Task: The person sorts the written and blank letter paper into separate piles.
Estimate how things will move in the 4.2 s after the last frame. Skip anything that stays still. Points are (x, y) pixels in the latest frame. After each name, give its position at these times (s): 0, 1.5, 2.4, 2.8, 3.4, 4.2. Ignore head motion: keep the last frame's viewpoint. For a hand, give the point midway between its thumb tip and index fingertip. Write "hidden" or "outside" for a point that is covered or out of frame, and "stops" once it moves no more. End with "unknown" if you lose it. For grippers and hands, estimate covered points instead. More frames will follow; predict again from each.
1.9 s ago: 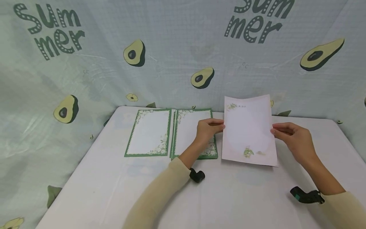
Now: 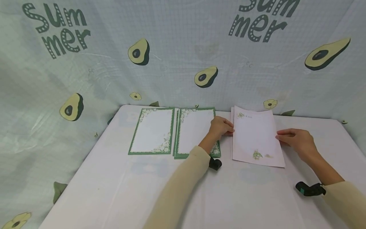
left hand: (232, 129) (197, 118) (172, 128) (174, 131) (176, 129) (177, 125)
right hand: (274, 135) (254, 135) (220, 134) (216, 132) (214, 131) (211, 128)

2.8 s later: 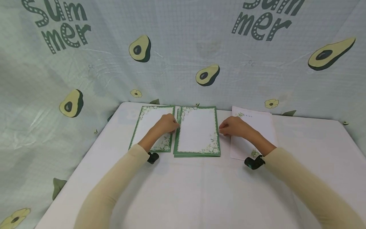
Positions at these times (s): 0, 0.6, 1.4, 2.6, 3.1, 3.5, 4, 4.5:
left hand: (175, 129) (176, 128) (177, 124) (178, 124) (178, 123) (177, 122) (178, 121) (173, 120)
right hand: (217, 131) (214, 130) (212, 127) (215, 126) (216, 125) (215, 124) (216, 122) (213, 120)

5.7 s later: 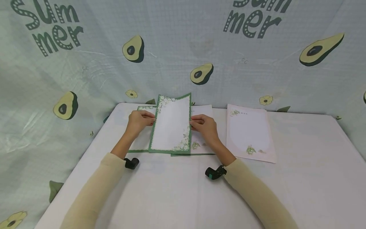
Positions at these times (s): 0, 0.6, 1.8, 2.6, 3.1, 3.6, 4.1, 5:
green-bordered letter paper: (172, 124) (161, 124) (148, 126) (149, 128) stops
left hand: (152, 118) (141, 119) (128, 120) (130, 123) (131, 123) (135, 120) (152, 121) (174, 128)
right hand: (188, 120) (176, 120) (164, 123) (165, 124) (167, 124) (168, 122) (185, 120) (209, 121)

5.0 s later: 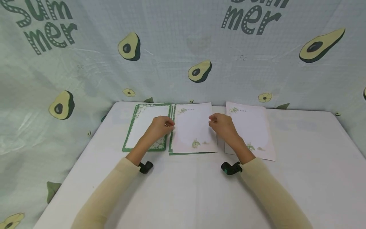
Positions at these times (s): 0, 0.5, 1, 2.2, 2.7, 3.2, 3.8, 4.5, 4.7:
left hand: (172, 127) (174, 128) (173, 124) (173, 123) (174, 119) (171, 120) stops

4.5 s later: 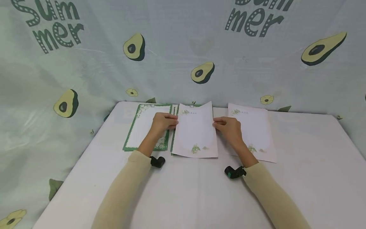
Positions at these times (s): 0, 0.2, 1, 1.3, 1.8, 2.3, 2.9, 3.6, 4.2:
pink floral letter paper: (195, 130) (194, 128) (194, 126) (196, 126) (199, 124) (205, 123) (214, 122) (225, 123) (238, 125)
left hand: (175, 120) (173, 119) (172, 117) (173, 116) (177, 115) (181, 114) (190, 113) (202, 113) (213, 116)
right hand: (210, 122) (209, 120) (210, 117) (212, 118) (216, 116) (223, 117) (232, 117) (244, 116) (257, 117)

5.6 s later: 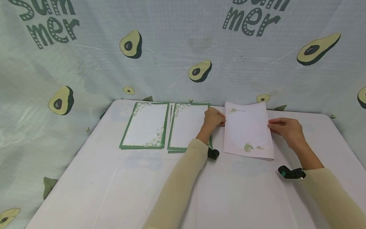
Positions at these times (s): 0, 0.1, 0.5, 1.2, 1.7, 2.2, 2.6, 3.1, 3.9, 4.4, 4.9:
left hand: (223, 120) (223, 120) (222, 120) (220, 120) (222, 119) (221, 120) (221, 117) (200, 111) (172, 122) stops
right hand: (266, 124) (265, 124) (264, 125) (264, 126) (264, 126) (264, 126) (263, 126) (238, 126) (211, 123) (208, 121) (208, 120)

